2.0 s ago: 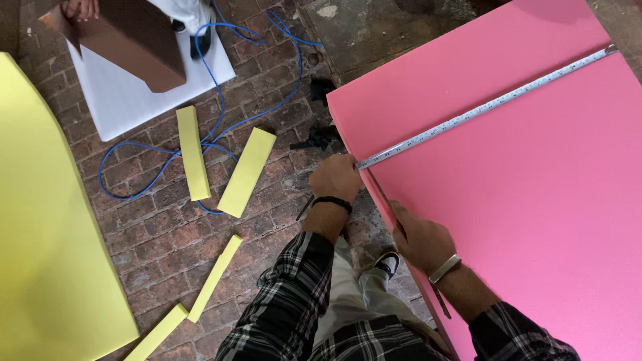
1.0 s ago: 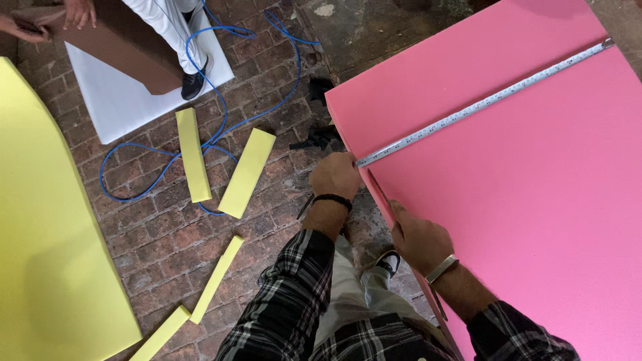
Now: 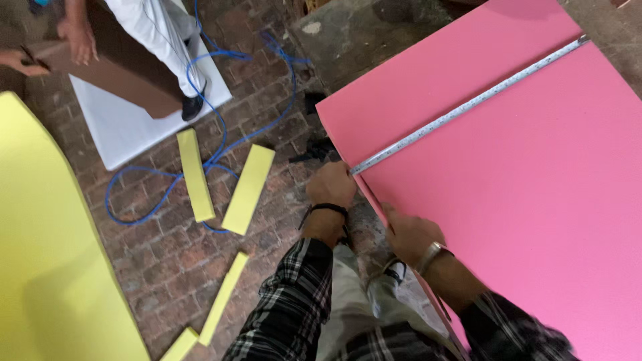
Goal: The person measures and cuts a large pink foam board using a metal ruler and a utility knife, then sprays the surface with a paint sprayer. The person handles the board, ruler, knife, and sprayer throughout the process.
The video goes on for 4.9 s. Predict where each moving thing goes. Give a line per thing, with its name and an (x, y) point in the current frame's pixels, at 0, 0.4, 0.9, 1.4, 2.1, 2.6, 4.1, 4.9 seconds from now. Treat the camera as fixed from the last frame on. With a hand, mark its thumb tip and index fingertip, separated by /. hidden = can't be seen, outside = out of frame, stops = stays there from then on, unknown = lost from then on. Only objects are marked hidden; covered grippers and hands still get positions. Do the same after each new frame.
tape measure: (469, 105) (515, 132) (547, 199) (534, 253) (522, 244) (563, 263) outside outside
thin metal ruler blade: (395, 239) (450, 266) (477, 348) outside outside outside outside outside
left hand: (346, 171)/(347, 170) (369, 199)/(368, 197) (394, 245)/(388, 243) (407, 281)/(399, 284) (405, 291)/(399, 283) (420, 313)/(419, 304) outside outside
right hand: (394, 228)/(390, 207) (440, 256)/(440, 228) (471, 336)/(481, 310) outside/(492, 348) outside outside outside outside

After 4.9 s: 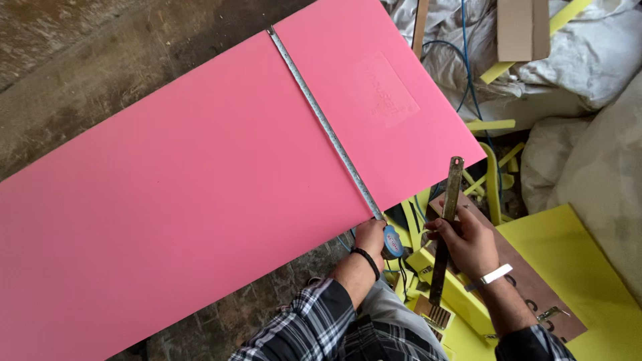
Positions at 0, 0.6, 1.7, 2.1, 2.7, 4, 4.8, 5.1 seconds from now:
tape measure: (329, 130) (323, 128) (317, 203) (268, 215) (258, 217) (178, 274) (146, 282) (137, 297)
thin metal ruler blade: (445, 231) (438, 227) (280, 249) (321, 201) (218, 269) (231, 273) (217, 272) (144, 341)
left hand: (386, 217)/(386, 215) (379, 221)/(381, 218) (229, 297)/(232, 301) (107, 326)/(109, 318) (132, 293)/(135, 287) (10, 355)/(22, 350) outside/(2, 352) (31, 348)/(41, 340)
right hand: (440, 222)/(442, 207) (432, 220)/(431, 204) (271, 256)/(269, 253) (309, 184)/(315, 182) (211, 244)/(216, 243) (222, 248)/(229, 247) (204, 248)/(215, 251) (139, 326)/(147, 319)

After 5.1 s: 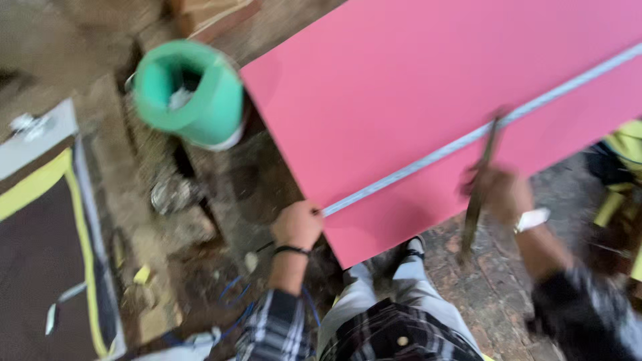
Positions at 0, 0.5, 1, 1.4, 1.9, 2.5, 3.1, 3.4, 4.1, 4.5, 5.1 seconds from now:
tape measure: (471, 137) (462, 145) (453, 151) (452, 152) (447, 155) (451, 153) (457, 155) (457, 118) (437, 38) (415, 35) (424, 45)
thin metal ruler blade: (480, 186) (383, 213) (387, 220) (385, 254) (386, 254) (385, 256) (392, 266) (414, 262) (386, 221) (373, 227) (338, 206)
left hand: (318, 213)/(317, 210) (339, 211)/(333, 206) (327, 219)/(325, 218) (331, 217)/(328, 217) (334, 216)/(328, 217) (335, 217)/(329, 218) (337, 219)/(338, 219) (330, 186)/(332, 187) (289, 141)/(291, 141) (274, 128)/(273, 132) (290, 135)/(289, 136)
right hand: (486, 164)/(470, 168) (366, 201)/(376, 197) (375, 210)/(380, 206) (380, 257)/(373, 225) (379, 259)/(374, 228) (380, 261)/(375, 229) (386, 266)/(378, 238) (396, 247)/(392, 219) (367, 203)/(362, 179) (357, 211)/(355, 188) (328, 215)/(339, 197)

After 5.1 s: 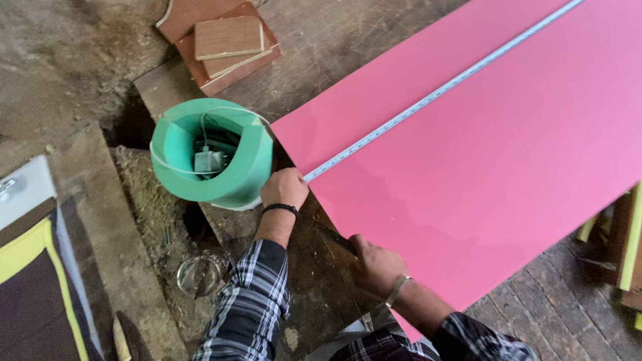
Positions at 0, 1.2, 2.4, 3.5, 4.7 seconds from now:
tape measure: (439, 91) (444, 76) (419, 95) (421, 93) (334, 237)
thin metal ruler blade: (359, 253) (364, 232) (369, 230) (370, 236) (406, 247)
left hand: (302, 181)/(300, 181) (304, 170)/(300, 172) (316, 171)/(311, 172) (311, 172)/(310, 174) (306, 272)/(306, 270)
right hand: (350, 265)/(358, 243) (348, 211)/(342, 190) (355, 207)/(348, 185) (357, 214)/(347, 196) (390, 228)/(389, 210)

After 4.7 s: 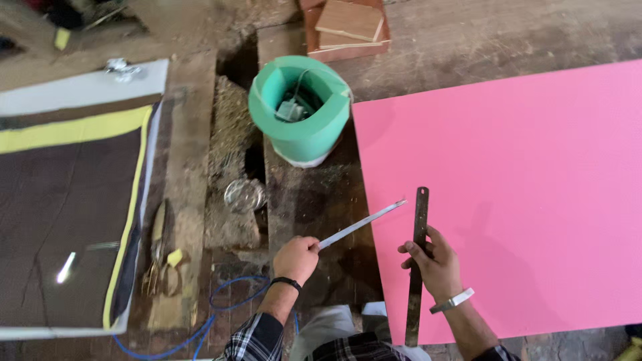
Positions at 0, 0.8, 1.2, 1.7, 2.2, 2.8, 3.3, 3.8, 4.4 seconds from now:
large pink foam board: (522, 206) (522, 206) (522, 206) (563, 178) (624, 156) (504, 169) stops
tape measure: (356, 226) (240, 224) (184, 223) hidden hidden hidden hidden hidden hidden
thin metal ruler blade: (416, 266) (398, 279) (394, 294) (404, 294) (439, 275) (525, 277) (554, 302) outside outside
left hand: (317, 245)/(317, 245) (221, 209)/(217, 202) (330, 244)/(329, 225) (414, 221)/(402, 196) (437, 190)/(421, 153) (474, 293)/(490, 289) (523, 305)/(529, 305) (616, 336)/(616, 337) outside
right hand: (410, 242)/(416, 227) (380, 286)/(399, 271) (382, 294)/(379, 282) (399, 292)/(408, 274) (433, 256)/(430, 246) (540, 266)/(560, 253) (501, 310)/(501, 303) (599, 340)/(593, 335) outside

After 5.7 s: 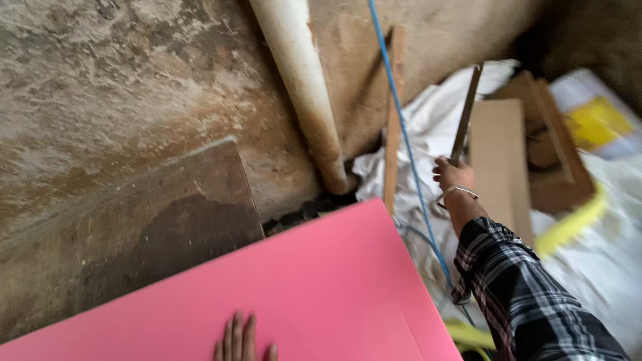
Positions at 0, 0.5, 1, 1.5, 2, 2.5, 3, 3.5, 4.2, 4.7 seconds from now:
thin metal ruler blade: (460, 135) (409, 135) (508, 131) (398, 224) (276, 326) outside outside outside outside outside
long wooden strip: (393, 120) (396, 118) (469, 127) (273, 254) outside outside outside outside outside outside
right hand: (435, 150)/(433, 157) (391, 150)/(385, 152) (473, 134)/(467, 135) (507, 26)/(510, 3) (132, 353)/(155, 342) outside outside outside outside outside

